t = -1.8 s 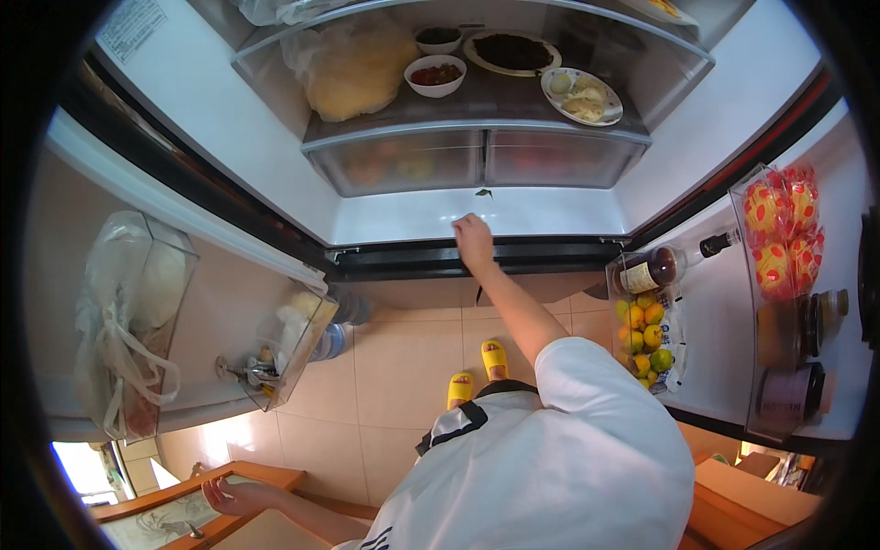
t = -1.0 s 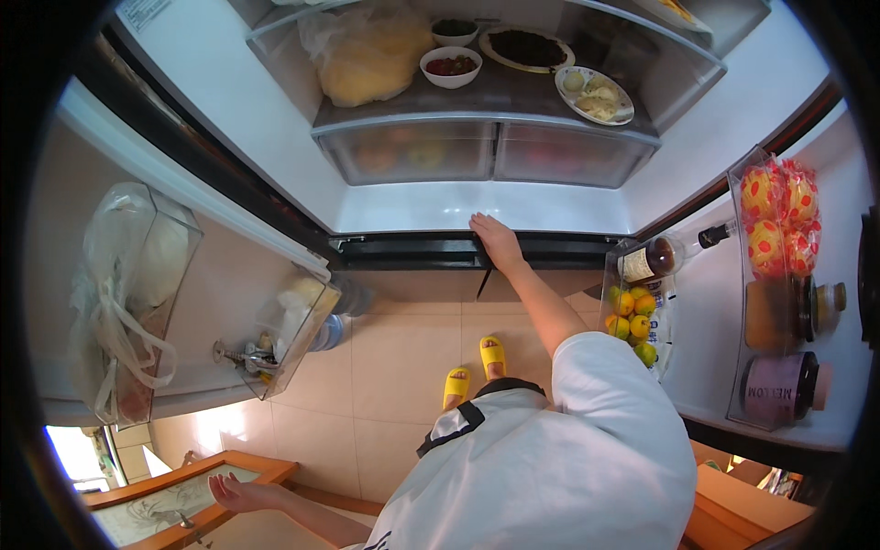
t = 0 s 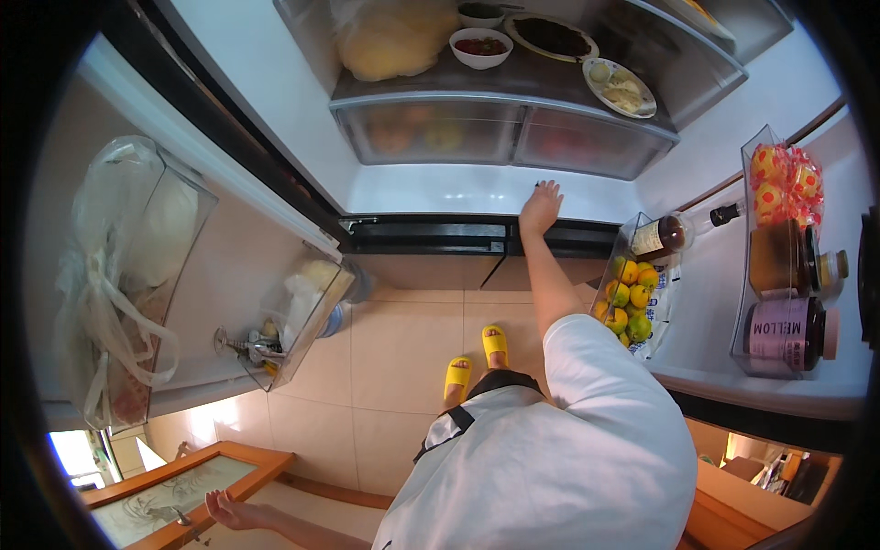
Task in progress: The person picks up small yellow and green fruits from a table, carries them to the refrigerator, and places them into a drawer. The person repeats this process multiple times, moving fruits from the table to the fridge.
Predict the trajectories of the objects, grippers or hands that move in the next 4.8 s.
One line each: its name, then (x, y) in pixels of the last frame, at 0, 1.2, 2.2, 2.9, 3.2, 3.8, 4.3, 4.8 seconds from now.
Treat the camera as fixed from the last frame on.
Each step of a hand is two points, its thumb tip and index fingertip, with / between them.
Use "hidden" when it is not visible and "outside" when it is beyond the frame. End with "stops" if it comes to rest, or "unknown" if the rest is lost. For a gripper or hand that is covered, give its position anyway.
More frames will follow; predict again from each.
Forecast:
left refrigerator door: (190, 268) (190, 268) (149, 269) (130, 242) (341, 230) (743, 219) hidden hidden
right refrigerator door: (749, 275) (734, 261) (762, 256) (725, 164) (725, 164) (725, 164) hidden hidden
small green leaf: (538, 184) hidden hidden (560, 322) (604, 392) (646, 446) hidden hidden
left hand: (215, 498)/(207, 494) (168, 441)/(160, 435) (138, 394)/(138, 364) (173, 430)/(179, 408) (371, 394)/(359, 346) (720, 361)/(716, 357) (712, 323)/(709, 313) (747, 377)/(743, 377)
right hand: (539, 189)/(543, 182) (458, 250)/(452, 263) (435, 356)/(426, 352) (562, 334)/(561, 333) (603, 400)/(603, 398) (649, 447)/(642, 449) (588, 496)/(585, 498) (673, 466)/(668, 467)

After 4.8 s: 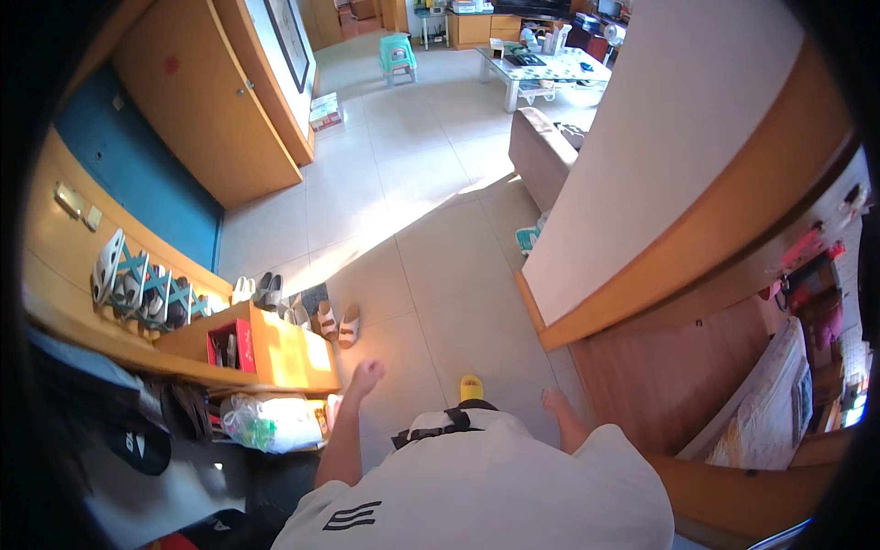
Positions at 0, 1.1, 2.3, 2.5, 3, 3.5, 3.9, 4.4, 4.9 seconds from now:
small green leaf: hidden hidden hidden (491, 83) hidden hidden hidden (556, 64) (558, 66)
left hand: (381, 363)/(384, 369) (411, 137)/(406, 138) (429, 44)/(429, 46) (404, 78)/(403, 79) (402, 70)/(400, 69) (468, 26)/(465, 26) (487, 27)/(484, 27) (500, 32)/(500, 33) (500, 34)/(500, 35)
right hand: (540, 396)/(542, 398) (507, 233)/(510, 239) (494, 123)/(497, 127) (489, 82)/(491, 85) (497, 79)/(496, 80) (505, 68)/(506, 69) (539, 60)/(539, 61) (557, 63)/(556, 64) (558, 65)/(558, 67)

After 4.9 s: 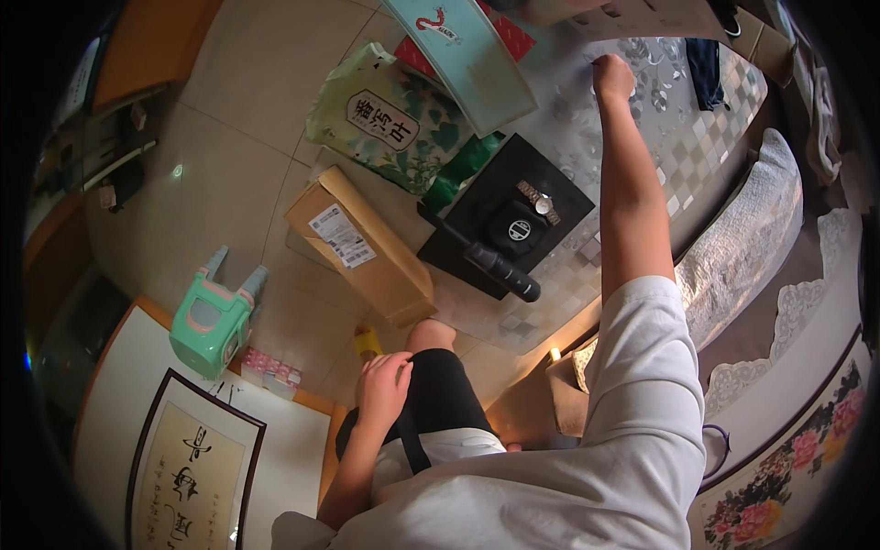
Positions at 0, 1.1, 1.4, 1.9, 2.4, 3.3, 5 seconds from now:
small green leaf: (595, 63) (253, 404) (185, 434) (93, 388) (69, 353) hidden hidden
left hand: (410, 366)/(409, 357) (236, 421)/(231, 405) (182, 443)/(181, 436) (94, 393)/(94, 387) (71, 352)/(72, 346) (74, 290)/(77, 284) (85, 321)/(87, 315)
right hand: (599, 62)/(596, 61) (258, 412)/(254, 404) (194, 436)/(192, 432) (92, 388)/(95, 385) (67, 363)/(66, 356) (87, 230)/(88, 226) (105, 232)/(106, 231)

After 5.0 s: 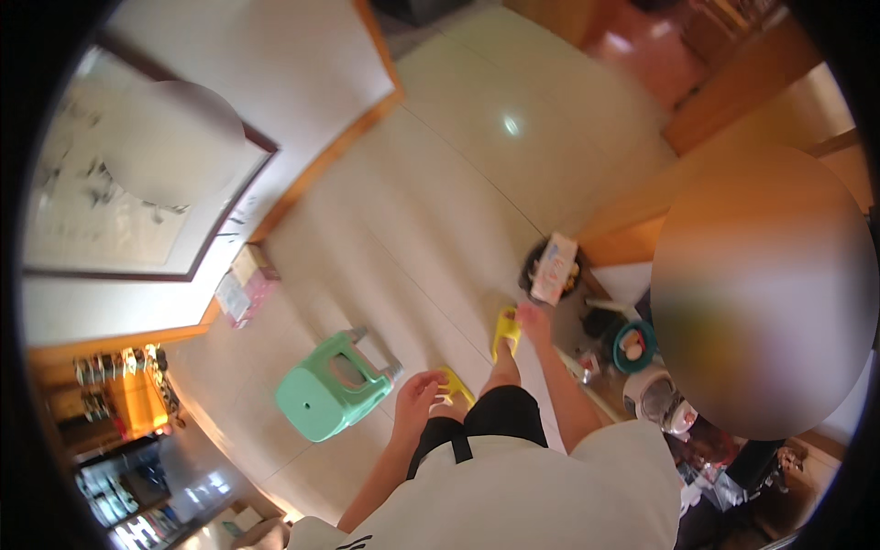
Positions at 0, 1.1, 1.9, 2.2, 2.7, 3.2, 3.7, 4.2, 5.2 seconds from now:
left hand: (433, 383)/(440, 374) (524, 484)/(528, 482) (330, 538)/(334, 535) (370, 535)/(376, 532) (348, 548)/(352, 546) outside outside outside outside
right hand: (517, 312)/(517, 307) (306, 451)/(301, 447) (277, 427)/(277, 423) (251, 485)/(250, 483) (262, 521)/(262, 519) (245, 503)/(245, 503) outside outside outside

